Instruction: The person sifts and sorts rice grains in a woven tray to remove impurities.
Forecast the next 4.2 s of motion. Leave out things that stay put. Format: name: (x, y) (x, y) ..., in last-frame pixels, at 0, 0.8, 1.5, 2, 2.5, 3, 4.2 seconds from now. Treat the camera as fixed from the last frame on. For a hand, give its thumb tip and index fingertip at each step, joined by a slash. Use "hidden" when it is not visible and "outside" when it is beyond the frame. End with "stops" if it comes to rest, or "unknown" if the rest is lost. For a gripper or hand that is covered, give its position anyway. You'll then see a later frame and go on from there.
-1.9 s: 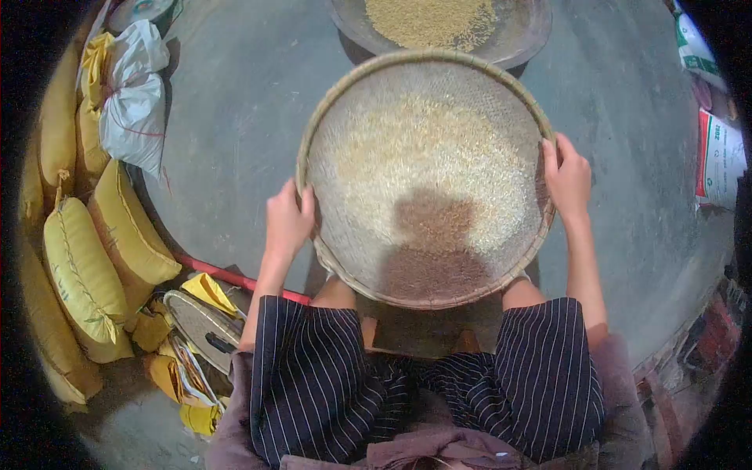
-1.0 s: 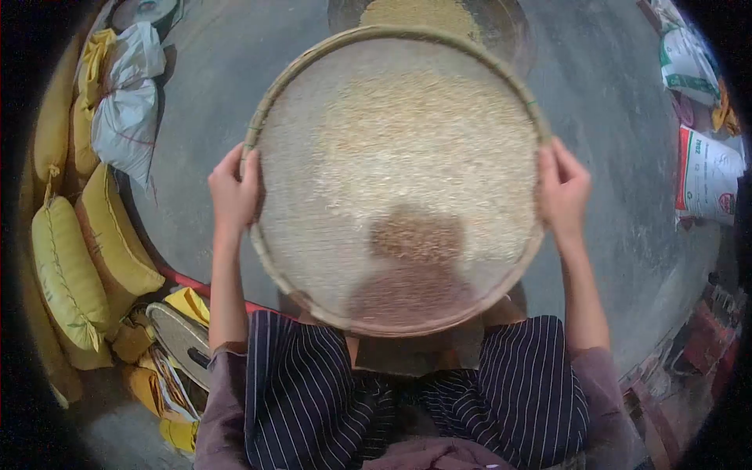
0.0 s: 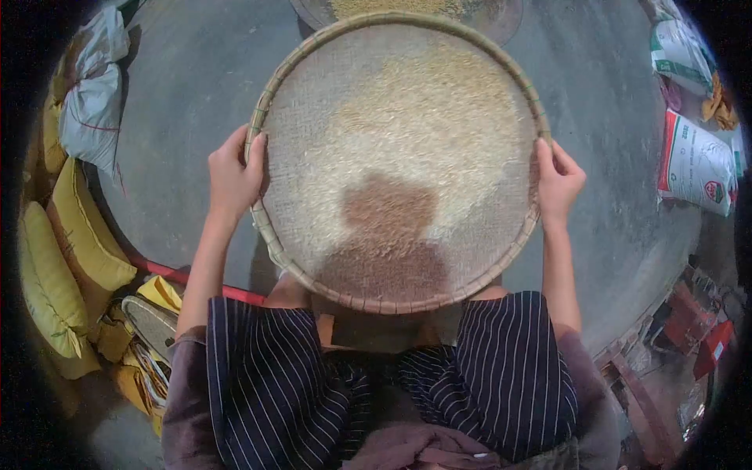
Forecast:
round woven bamboo tray of rice: (398, 162) (392, 171) (398, 153) (388, 164) (375, 168) (404, 157) (369, 148)
left hand: (258, 134)/(255, 130) (267, 161)/(260, 146) (261, 170)/(251, 152) (246, 161)/(240, 150) (237, 166)/(232, 165) (261, 153)/(264, 160) (225, 147)/(235, 129)
right hand: (541, 140)/(540, 133) (515, 157)/(516, 157) (522, 110)/(527, 104) (509, 112)/(513, 106) (498, 125)/(507, 117) (537, 114)/(535, 111) (514, 159)/(513, 171)

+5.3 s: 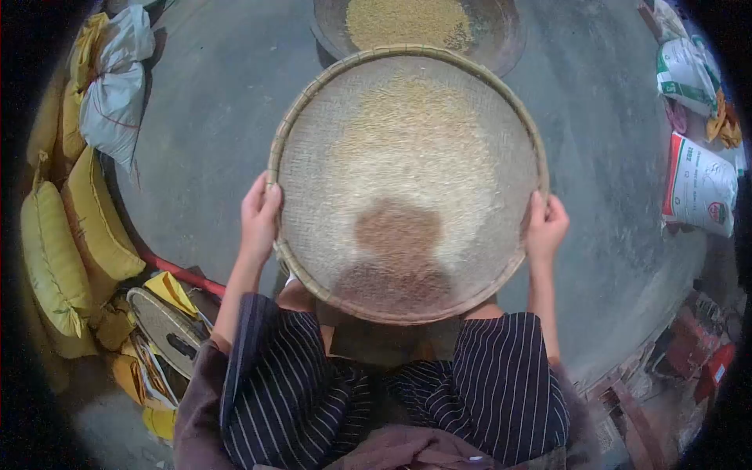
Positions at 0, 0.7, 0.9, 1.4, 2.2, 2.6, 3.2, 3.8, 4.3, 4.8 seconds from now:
round woven bamboo tray of rice: (408, 184) (395, 198) stops
left hand: (275, 186)/(279, 173) (276, 210)/(264, 210) (274, 210)/(260, 201) (365, 128)/(363, 101) (354, 121)/(355, 105) (362, 114)/(361, 104) (361, 114)/(361, 109) (362, 105)/(361, 100) (353, 63)/(348, 46) (345, 137)/(344, 115)
right hand: (533, 194)/(529, 201) (504, 219)/(516, 231) (513, 214)/(528, 219) (379, 120)/(373, 101) (380, 103)/(375, 98) (428, 14)/outside (453, 62)/(454, 58) (384, 126)/(383, 115) (397, 113)/(392, 109) (425, 43)/(435, 26)

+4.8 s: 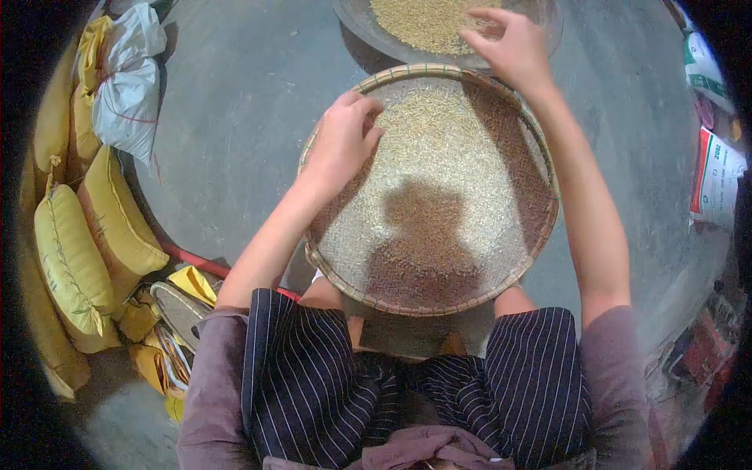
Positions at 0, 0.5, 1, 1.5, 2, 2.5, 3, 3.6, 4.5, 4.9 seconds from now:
left hand: (379, 129)/(378, 105) (380, 117)/(381, 109) (392, 34)/(388, 27) (424, 124)/(420, 100) (413, 110)/(418, 100) (410, 107)/(412, 103) (415, 16)/outside (433, 99)/(436, 87) (418, 42)/(410, 18) (377, 66)/(362, 61)
right hand: (464, 29)/(473, 11) (478, 46)/(485, 35) (477, 57)/(477, 48) (479, 74)/(478, 66) (476, 75)/(476, 67) (473, 77)/(475, 71) (474, 83)/(474, 75) (455, 113)/(454, 104) (474, 116)/(473, 108) (475, 119)/(475, 110)

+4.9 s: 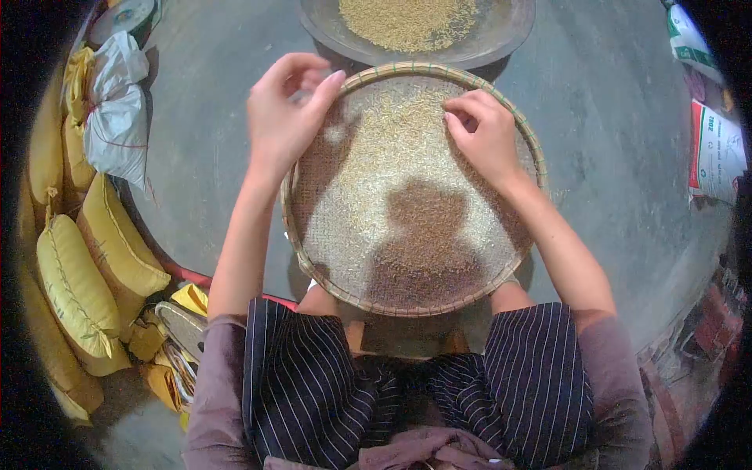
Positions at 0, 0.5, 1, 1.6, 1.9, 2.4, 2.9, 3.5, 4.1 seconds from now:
left hand: (339, 73)/(325, 69) outside unknown
right hand: (450, 114)/(449, 104) (447, 111)/(447, 102) (448, 114)/(447, 103) (447, 122)/(447, 113) (431, 157)/(433, 143) (442, 210)/(447, 184) (420, 229)/(417, 201) (437, 169)/(433, 136) (426, 246)/(415, 229)

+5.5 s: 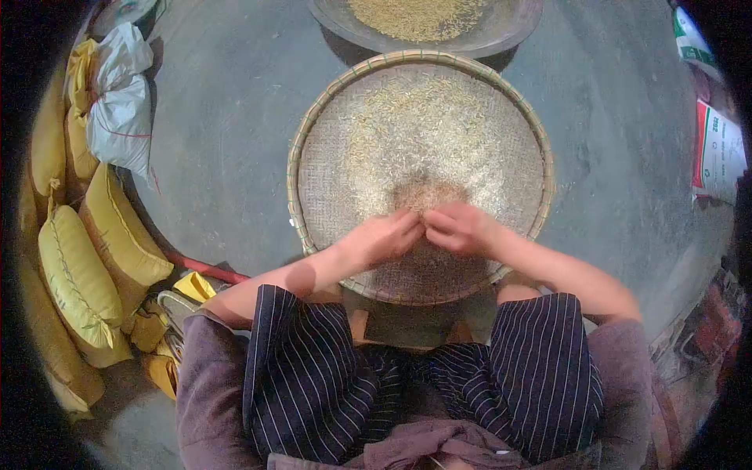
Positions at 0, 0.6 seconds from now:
left hand: (401, 243)/(418, 227) (405, 157)/(400, 128)
right hand: (442, 235)/(436, 228) (422, 151)/(425, 135)

